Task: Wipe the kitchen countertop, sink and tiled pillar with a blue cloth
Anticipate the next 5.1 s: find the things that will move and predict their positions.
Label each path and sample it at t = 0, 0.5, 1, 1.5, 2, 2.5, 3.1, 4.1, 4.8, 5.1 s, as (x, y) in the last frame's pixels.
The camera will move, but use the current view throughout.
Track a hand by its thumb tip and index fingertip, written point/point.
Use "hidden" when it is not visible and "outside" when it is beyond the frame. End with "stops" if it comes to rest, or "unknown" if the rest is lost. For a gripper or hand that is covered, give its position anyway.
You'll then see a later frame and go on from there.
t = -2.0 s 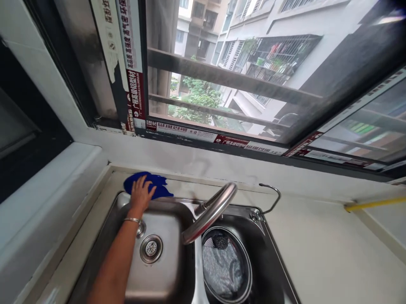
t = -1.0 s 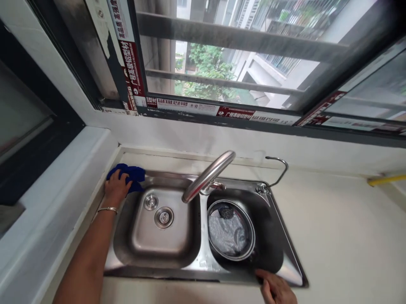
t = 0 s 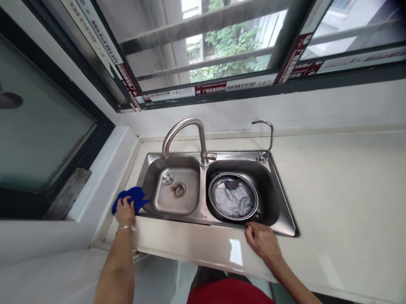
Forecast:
blue cloth: (130, 200) (124, 224) (170, 233) (226, 234) (201, 215) (203, 186) (205, 171) hidden (180, 126) (183, 128)
left hand: (132, 200)/(129, 198) (128, 222)/(125, 227) (173, 239)/(168, 236) (221, 237)/(215, 232) (202, 209)/(196, 207) (207, 181)/(201, 179) (206, 168)/(201, 166) unknown
right hand: (249, 227)/(246, 227) (249, 226)/(248, 231) (248, 225)/(247, 229) (249, 223)/(248, 227) (249, 222)/(248, 226) (249, 222)/(248, 226) (249, 220)/(247, 225) stops

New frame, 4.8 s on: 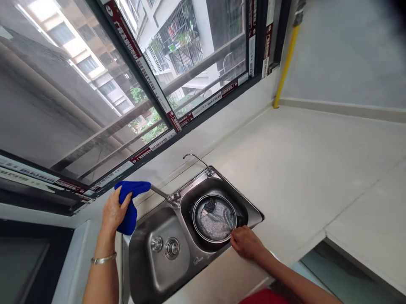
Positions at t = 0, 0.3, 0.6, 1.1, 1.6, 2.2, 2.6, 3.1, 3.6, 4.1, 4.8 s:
blue cloth: (129, 201) (133, 200) (143, 191) (147, 191) (159, 194) (145, 196) (133, 198) (137, 194) (159, 193) (145, 190) (131, 208)
left hand: (130, 193)/(125, 186) (138, 187)/(134, 183) (150, 181)/(144, 180) (162, 191)/(160, 187) (168, 196)/(168, 190) unknown

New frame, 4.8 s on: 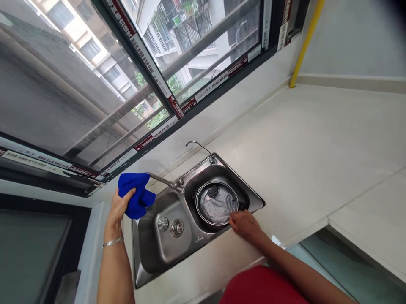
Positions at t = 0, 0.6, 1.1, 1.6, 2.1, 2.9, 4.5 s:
blue cloth: (135, 193) (131, 191) (138, 181) (139, 178) (161, 180) hidden (143, 181)
left hand: (135, 188)/(129, 183) (131, 187)/(123, 181) (139, 174)/(136, 167) (146, 172)/(149, 168) (178, 180)/(174, 180) unknown

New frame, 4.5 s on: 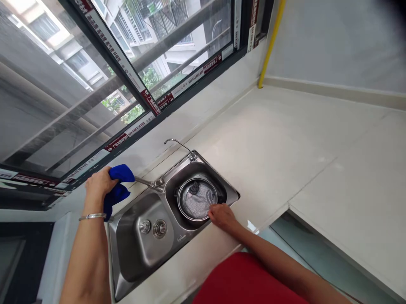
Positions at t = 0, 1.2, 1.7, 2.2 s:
blue cloth: (116, 187) (135, 184) (117, 179) (143, 183)
left hand: (121, 177)/(113, 172) (152, 182)/(148, 180) (119, 172)/(119, 165) (112, 187)/(130, 167)
right hand: (210, 211)/(212, 214) (210, 207)/(211, 210) (209, 208)/(211, 210) (209, 207)/(205, 207)

